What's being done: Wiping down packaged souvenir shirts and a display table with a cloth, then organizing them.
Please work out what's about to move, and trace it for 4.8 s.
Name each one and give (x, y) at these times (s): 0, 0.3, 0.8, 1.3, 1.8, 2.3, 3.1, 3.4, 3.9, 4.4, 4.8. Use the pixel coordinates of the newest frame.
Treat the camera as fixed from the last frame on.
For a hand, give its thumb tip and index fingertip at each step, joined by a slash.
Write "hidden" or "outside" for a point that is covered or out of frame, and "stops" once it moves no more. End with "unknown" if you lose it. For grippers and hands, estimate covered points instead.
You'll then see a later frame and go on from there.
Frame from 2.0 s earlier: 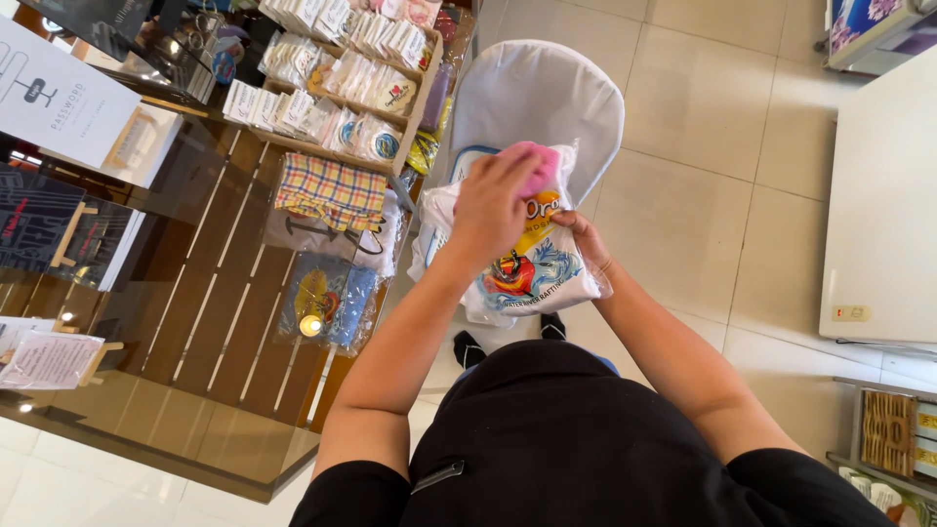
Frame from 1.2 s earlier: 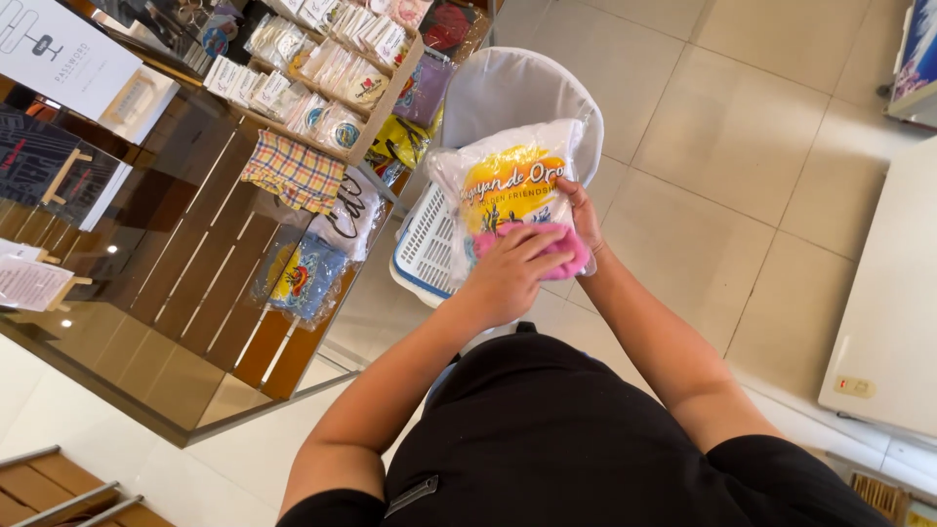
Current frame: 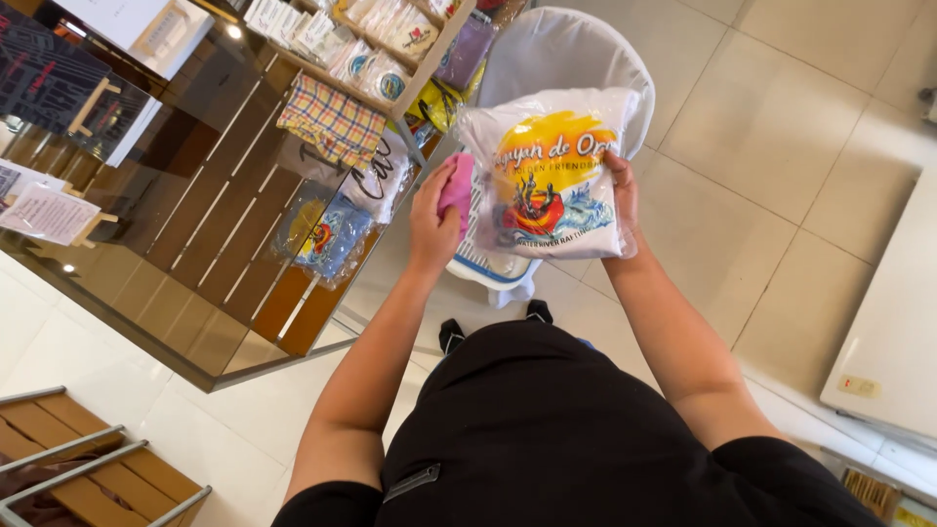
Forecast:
packaged white shirt with yellow print: (550, 176) (519, 199) (425, 216) (329, 221) (221, 205) (202, 249) (261, 245) (269, 250) (265, 245) (262, 233) (274, 233)
pink cloth: (458, 193) (441, 251) (395, 276) (310, 281) (205, 262) (88, 294) (175, 205) (256, 191) (288, 210) (289, 261) (195, 252)
left hand: (454, 209)/(457, 166) (434, 261)/(439, 225) (391, 284)/(385, 235) (304, 288)/(274, 246) (204, 270)/(176, 229) (85, 298)/(54, 262) (190, 228)/(166, 194) (252, 216)/(253, 184) (284, 229)/(294, 212) (298, 285)/(318, 263) (213, 281)/(216, 248)
right hand: (594, 165)/(562, 158) (548, 197)/(527, 182) (462, 202)/(447, 205) (327, 199)/(319, 206) (190, 198)/(240, 177) (199, 240)/(207, 224) (295, 233)/(318, 213) (307, 233)/(326, 212) (330, 217)/(330, 218) (323, 218)/(321, 233) (316, 245)/(329, 237)

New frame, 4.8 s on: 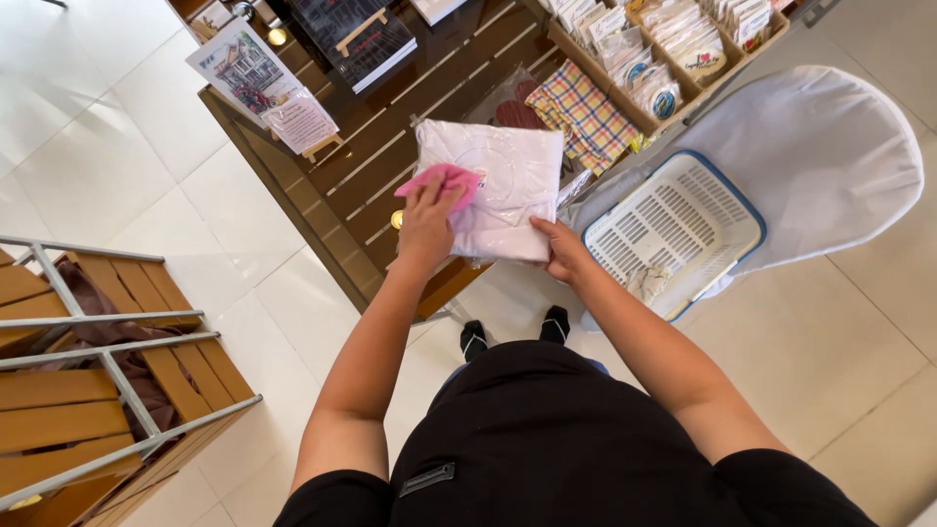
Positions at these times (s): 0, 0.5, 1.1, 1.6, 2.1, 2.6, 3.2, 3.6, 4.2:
packaged white shirt with yellow print: (490, 190) (472, 192) (466, 192) (510, 160) (422, 230) (408, 230) (424, 232) (422, 237) (434, 246)
pink cloth: (444, 184) (404, 198) (387, 226) (469, 245) (359, 276) (315, 213) (388, 201) (416, 186) (513, 191)
left hand: (445, 218)/(463, 188) (394, 223)/(410, 202) (376, 251)/(387, 221) (467, 265)/(469, 225) (358, 287)/(330, 258) (318, 239)/(324, 217) (388, 227)/(401, 203) (401, 209)/(417, 187) (499, 204)/(518, 185)
right hand: (530, 218)/(535, 214) (516, 230)/(526, 227) (508, 235)/(518, 223) (526, 165)/(547, 134) (402, 288)/(377, 270) (457, 230)/(457, 209) (474, 242)/(487, 235) (473, 239)/(479, 236) (510, 246)/(501, 247)

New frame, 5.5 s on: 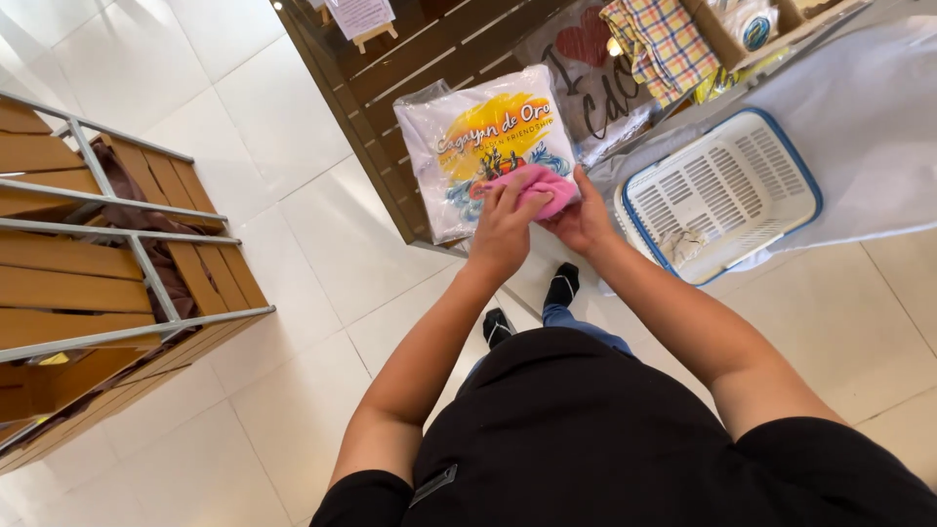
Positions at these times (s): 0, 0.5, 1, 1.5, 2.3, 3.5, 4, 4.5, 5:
packaged white shirt with yellow print: (488, 151) (498, 152) (485, 160) (699, 231) (812, 231) (440, 181) (432, 180) (432, 184) (444, 184)
pink cloth: (536, 189) (440, 161) (412, 202) (566, 258) (682, 218) stops
left hand: (527, 211)/(551, 198) (426, 200)/(439, 169) (449, 231)/(426, 197) (616, 258)/(607, 242) (788, 215)/(767, 232) (425, 213)/(410, 203) (419, 199)/(394, 184) (453, 213)/(423, 194) (441, 187)/(410, 173)
right hand: (583, 156)/(550, 173) (549, 196)/(546, 201) (537, 193)/(543, 176) (779, 241)/(760, 218) (908, 234)/(901, 216) (484, 177)/(476, 159) (466, 176)/(470, 145) (469, 176)/(471, 145) (467, 205)/(459, 182)

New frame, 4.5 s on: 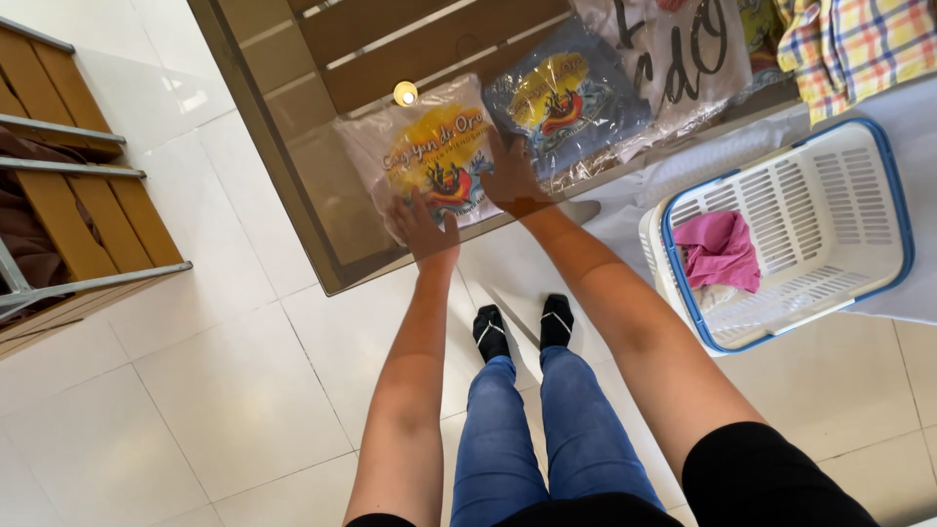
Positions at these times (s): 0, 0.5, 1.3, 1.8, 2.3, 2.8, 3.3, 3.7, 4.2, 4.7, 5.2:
pink cloth: (716, 250) (716, 250) (716, 250) (716, 250) (737, 246) (809, 269) (850, 336) (864, 351) (796, 261) (517, 106) (610, 21)
left hand: (450, 215)/(413, 187) (438, 181)/(398, 156) (593, 272)/(597, 238) (753, 337)/(772, 307) (871, 345)/(906, 322) (924, 365)/outside outside outside outside/(921, 297) (573, 194)/(551, 110) (685, 80)/(691, 4)
right hand: (479, 172)/(489, 127) (470, 211)/(464, 177) (594, 191)/(587, 193) (783, 298)/(785, 291) (754, 263)/(762, 243) (922, 300)/(883, 288) outside outside outside (614, 194)/(631, 133) (808, 92)/(826, 40)

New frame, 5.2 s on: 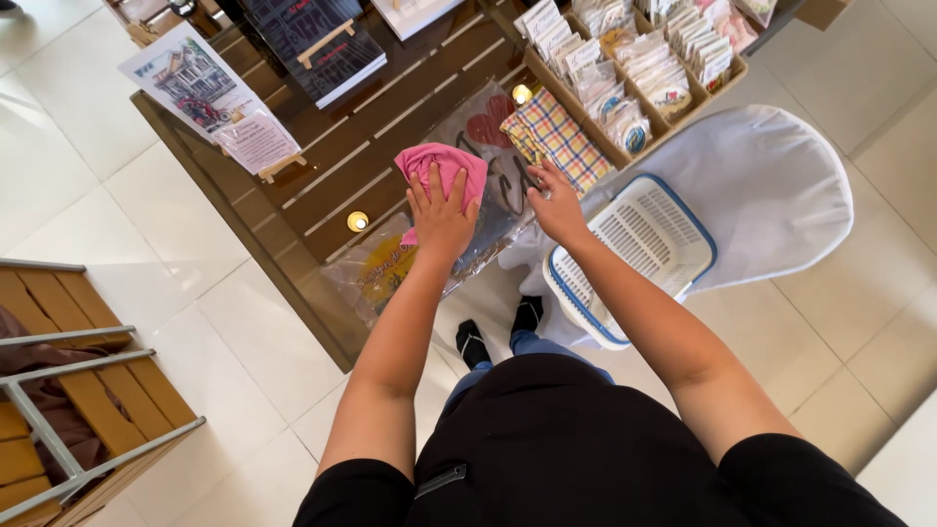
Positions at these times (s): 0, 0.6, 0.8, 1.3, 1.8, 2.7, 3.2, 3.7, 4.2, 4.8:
pink cloth: (442, 179) (472, 177) (456, 147) (540, 141) (350, 215) (435, 81) (491, 135) (533, 133) (487, 200) (388, 261)
yellow plaid fabric item: (556, 142) (546, 151) (542, 161) (564, 107) (514, 151) (481, 41) (482, 31) stops
left hand: (477, 200)/(463, 170) (509, 196)/(497, 170) (496, 166)/(481, 141) (591, 172)/(576, 148) (397, 215)/(369, 197) (463, 103)/(449, 69) (515, 167)/(512, 129) (564, 163)/(558, 129) (521, 230)/(511, 196) (422, 291)/(409, 264)
right hand: (530, 191)/(528, 168) (544, 170)/(535, 151) (544, 181)/(537, 173) (582, 115)/(585, 104) (520, 157)/(516, 140) (487, 88)/(474, 71) (531, 116)/(518, 102) (587, 184)/(579, 162) (546, 207)/(533, 182) (418, 275)/(396, 259)

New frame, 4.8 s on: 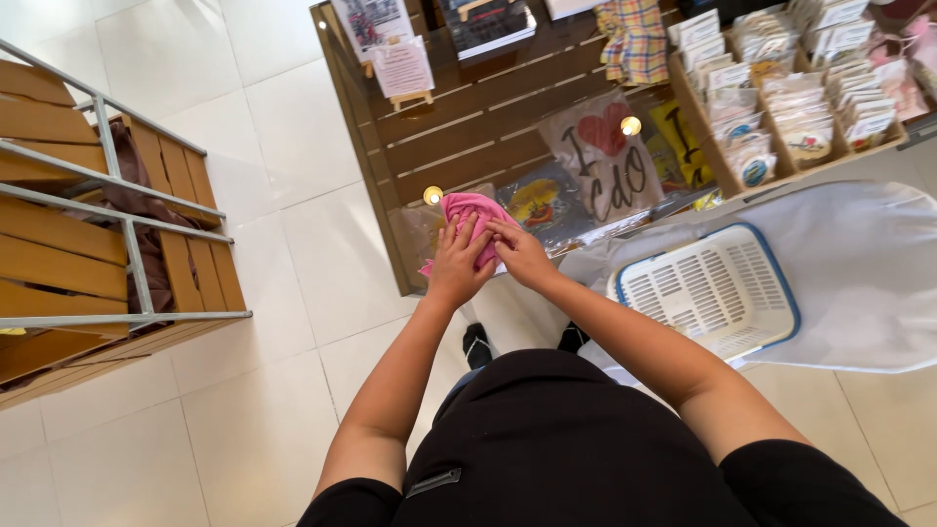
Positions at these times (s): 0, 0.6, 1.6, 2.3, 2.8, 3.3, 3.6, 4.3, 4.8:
pink cloth: (471, 224) (432, 186) (538, 105) (564, 105) (606, 26) (610, 34) stops
cardboard tray of packaged souvenirs: (783, 91) (783, 91) (783, 91) (783, 91) (783, 91) (766, 65) (770, 68) (758, 143) (648, 192)
left hand: (495, 262)/(491, 232) (450, 216)/(442, 184) (570, 132)/(564, 101) (597, 121)/(605, 94) (691, 39)/(695, 26) (730, 161)/(714, 157) (718, 167)/(698, 160) (696, 225)/(673, 211) (577, 275)/(562, 258)
right hand: (497, 245)/(482, 223) (453, 201)/(432, 180) (618, 160)/(610, 134) (749, 207)/(750, 200) (786, 164)/(794, 168) (794, 152)/(805, 160) (793, 157)/(805, 164) (775, 217)/(793, 226) (655, 273)/(678, 280)

